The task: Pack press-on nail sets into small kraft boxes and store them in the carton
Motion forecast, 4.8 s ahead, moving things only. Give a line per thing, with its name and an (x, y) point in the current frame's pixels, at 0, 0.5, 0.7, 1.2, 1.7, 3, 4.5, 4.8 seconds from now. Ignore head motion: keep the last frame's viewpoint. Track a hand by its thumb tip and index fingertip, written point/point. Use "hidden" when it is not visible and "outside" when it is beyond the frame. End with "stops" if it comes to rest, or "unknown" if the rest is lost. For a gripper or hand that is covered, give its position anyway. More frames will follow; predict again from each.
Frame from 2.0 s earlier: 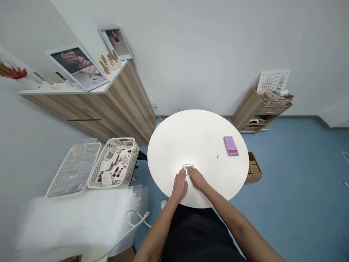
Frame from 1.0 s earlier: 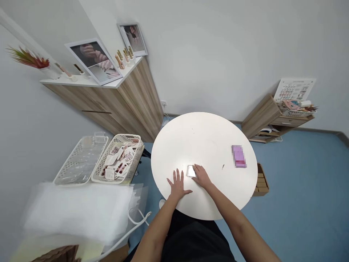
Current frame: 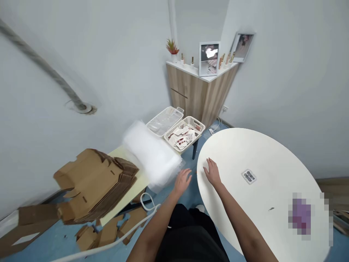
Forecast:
clear press-on nail case: (249, 176) (249, 176) (249, 176) (249, 176) (249, 176) (249, 176) (243, 181) (251, 193)
white foam wrapping sheet: (152, 151) (152, 151) (152, 151) (144, 150) (213, 169) (225, 175) stops
left hand: (191, 176)/(193, 171) (152, 175)/(157, 166) (150, 171)/(155, 166) (160, 169)/(166, 165) (207, 189)/(213, 183) (217, 184)/(220, 174) (209, 190)/(217, 189) (211, 187)/(217, 189)
right hand: (205, 167)/(206, 159) (166, 169)/(165, 162) (164, 168)/(161, 161) (179, 159)/(173, 155) (240, 197)/(234, 186) (238, 201)/(238, 192) (226, 187)/(228, 175) (224, 196)/(230, 185)

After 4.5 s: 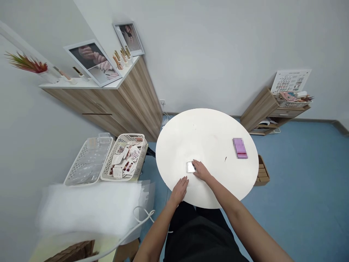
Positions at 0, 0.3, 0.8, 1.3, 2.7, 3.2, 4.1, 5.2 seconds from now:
clear press-on nail case: (191, 167) (194, 178) (194, 178) (194, 178) (190, 173) (191, 172) (193, 171) hidden
left hand: (184, 188)/(190, 180) (184, 184)/(189, 181) (186, 187)/(189, 186) (185, 177)/(187, 172) (184, 172)/(186, 170) (188, 180)/(192, 169) (184, 170)/(185, 170) (193, 181)/(196, 170)
right hand: (195, 172)/(191, 162) (197, 181)/(196, 169) (204, 184)/(202, 185) (203, 172)/(203, 173) (195, 168)/(194, 165) (196, 177)/(192, 169) (197, 168)/(195, 165) (205, 169)/(208, 170)

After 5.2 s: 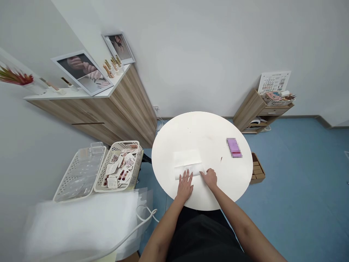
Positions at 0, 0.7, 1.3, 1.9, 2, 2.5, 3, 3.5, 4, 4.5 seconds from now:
white foam wrapping sheet: (189, 167) (183, 168) (183, 169) (188, 164) (188, 164) (188, 164) (188, 164) (185, 159) (185, 159) (188, 157)
left hand: (191, 184)/(193, 172) (185, 185)/(190, 171) (178, 180)/(174, 180) (189, 174)/(190, 172) (190, 175)/(192, 170) (189, 177)/(194, 172) (190, 179)/(193, 171) (186, 164)/(186, 161) (185, 173)/(185, 163) (182, 172)/(182, 160)
right hand: (202, 171)/(205, 172) (192, 174)/(190, 174) (193, 182)/(192, 181) (195, 190)/(193, 185) (196, 190)/(192, 185) (196, 170)/(192, 167) (195, 170)/(190, 162) (190, 162)/(189, 161) (188, 157)/(187, 155) (190, 166)/(185, 159)

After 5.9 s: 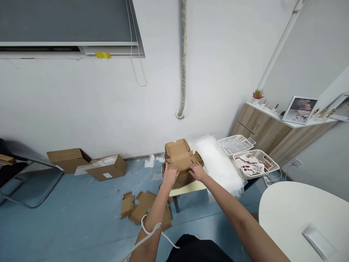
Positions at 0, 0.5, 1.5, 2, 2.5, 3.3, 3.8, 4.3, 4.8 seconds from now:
small kraft folding box: (180, 156) (179, 150) outside outside outside outside outside outside outside
left hand: (178, 171)/(178, 174) (175, 162)/(178, 162) outside outside outside outside outside outside outside
right hand: (190, 171)/(189, 170) (190, 157)/(187, 158) outside outside unknown

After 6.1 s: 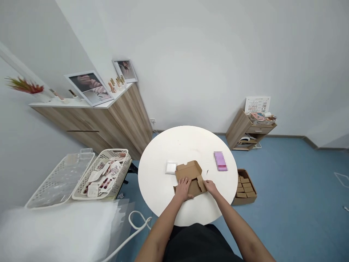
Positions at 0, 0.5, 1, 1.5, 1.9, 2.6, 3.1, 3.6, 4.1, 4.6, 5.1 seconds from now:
white foam wrapping sheet: (171, 168) (171, 168) (171, 168) (171, 168) (171, 168) (171, 168) (172, 168) (176, 164) (192, 178) stops
small kraft folding box: (190, 179) (193, 180) (195, 177) (195, 177) (196, 177) (197, 173) (193, 170) (193, 170) (195, 170) (192, 171) (191, 170)
left hand: (194, 197)/(192, 179) (194, 199)/(194, 179) (193, 192)/(194, 175) (182, 186)/(184, 188) (189, 186)/(189, 186) (184, 178)/(186, 178) (172, 168)/(171, 161) (175, 163)/(173, 164) (188, 176)/(188, 171) (181, 168)/(179, 167) (183, 160)/(183, 162)
right hand: (205, 180)/(205, 185) (205, 185)/(206, 185) (200, 196)/(198, 176) (199, 197)/(197, 174) (198, 197)/(197, 175) (194, 191)/(198, 172) (191, 188)/(197, 170) (191, 188)/(197, 169) (192, 187)/(197, 169) (201, 167)/(203, 165) (202, 162)/(201, 164)

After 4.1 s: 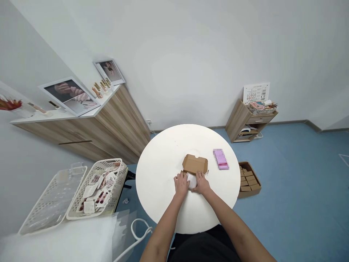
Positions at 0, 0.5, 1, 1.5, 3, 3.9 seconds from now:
small kraft folding box: (194, 172) (190, 174) (190, 174) (190, 175) (191, 185) (190, 182)
left hand: (188, 180)/(187, 174) (179, 172)/(177, 171) (180, 164)/(181, 165) (181, 168)/(180, 165) (185, 200)/(183, 188) (179, 179)/(180, 181)
right hand: (192, 191)/(196, 172) (200, 170)/(202, 167) (200, 163)/(200, 166) (199, 166)/(198, 165) (205, 197)/(199, 184) (200, 176)/(197, 176)

